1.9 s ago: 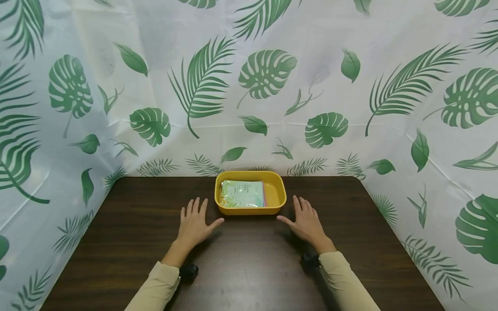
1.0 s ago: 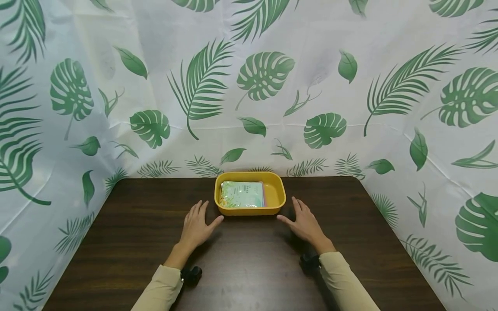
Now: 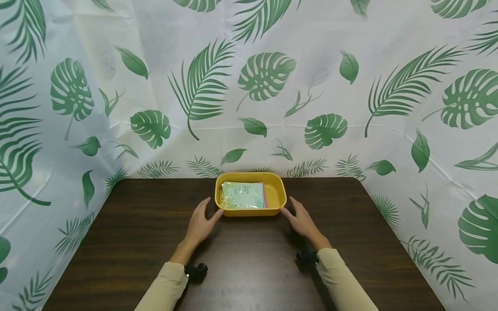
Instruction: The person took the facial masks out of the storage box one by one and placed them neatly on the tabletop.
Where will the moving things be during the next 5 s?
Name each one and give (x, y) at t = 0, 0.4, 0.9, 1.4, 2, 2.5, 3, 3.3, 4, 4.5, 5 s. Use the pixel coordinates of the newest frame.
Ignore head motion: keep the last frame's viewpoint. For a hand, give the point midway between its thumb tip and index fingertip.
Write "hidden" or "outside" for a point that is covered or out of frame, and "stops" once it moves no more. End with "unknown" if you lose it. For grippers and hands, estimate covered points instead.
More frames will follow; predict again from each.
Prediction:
yellow plastic storage box: (251, 194) (251, 194) (251, 194) (250, 194) (250, 194) (250, 195) (246, 198) (240, 202) (212, 211) (204, 213) (205, 212)
green facial mask packet: (242, 195) (242, 195) (242, 195) (242, 195) (242, 195) (242, 195) (238, 199) (232, 202) (205, 212) (198, 214) (199, 213)
left hand: (225, 203) (225, 201) (225, 198) (226, 197) (226, 197) (226, 199) (222, 202) (215, 205) (185, 217) (176, 219) (176, 219)
right hand: (294, 201) (294, 199) (293, 198) (293, 198) (292, 197) (291, 197) (288, 201) (282, 204) (256, 214) (250, 216) (249, 215)

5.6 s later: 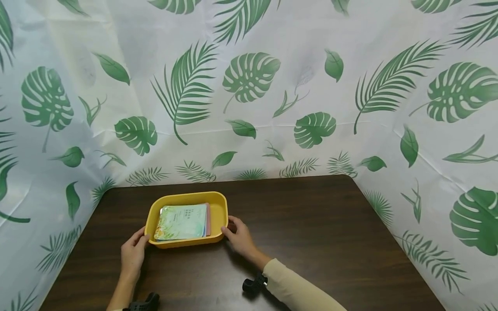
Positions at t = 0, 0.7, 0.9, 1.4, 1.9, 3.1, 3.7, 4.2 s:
right hand: (233, 221) (233, 221) (236, 219) (236, 211) (231, 201) (209, 217) stops

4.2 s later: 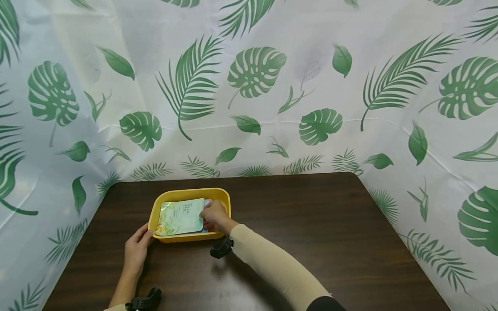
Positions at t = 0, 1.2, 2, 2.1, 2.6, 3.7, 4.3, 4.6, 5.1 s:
green facial mask packet: (181, 217) (180, 217) (190, 213) (193, 212) (202, 204) (234, 181) (253, 179) (255, 183) (255, 189)
right hand: (210, 212) (208, 211) (217, 205) (220, 203) (227, 196) (262, 176) (279, 175) (281, 179) (281, 184)

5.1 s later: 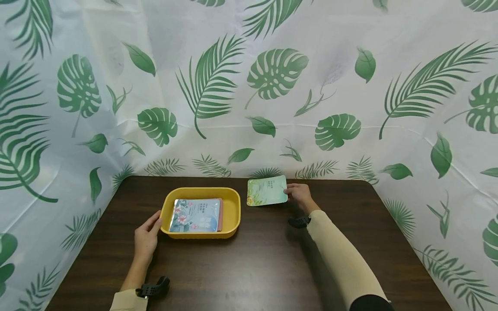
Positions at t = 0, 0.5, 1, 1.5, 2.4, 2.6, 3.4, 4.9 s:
right hand: (293, 188) (293, 192) (294, 192) (298, 191) (278, 186) (272, 186) (247, 192) (221, 214)

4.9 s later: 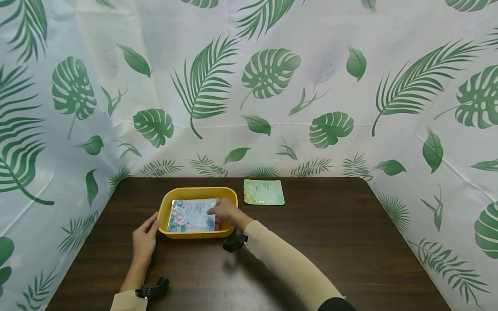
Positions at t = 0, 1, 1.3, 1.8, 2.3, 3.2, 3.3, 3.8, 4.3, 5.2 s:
blue floral facial mask packet: (192, 216) (190, 215) (190, 214) (190, 214) (189, 212) (199, 206) (200, 206) (208, 198) (224, 188) (257, 183)
right hand: (218, 213) (218, 213) (217, 213) (216, 214) (217, 209) (225, 199) (226, 198) (235, 192) (250, 183) (284, 181)

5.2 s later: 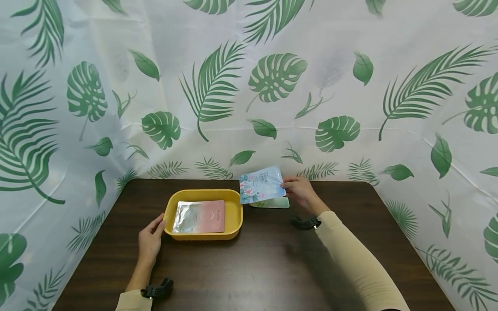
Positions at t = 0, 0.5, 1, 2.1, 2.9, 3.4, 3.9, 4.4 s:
blue floral facial mask packet: (262, 186) (283, 188) (298, 189) (309, 194) stops
right hand: (289, 184) (309, 188) (324, 189) (336, 195) (337, 199) (339, 198) (327, 190) (315, 186)

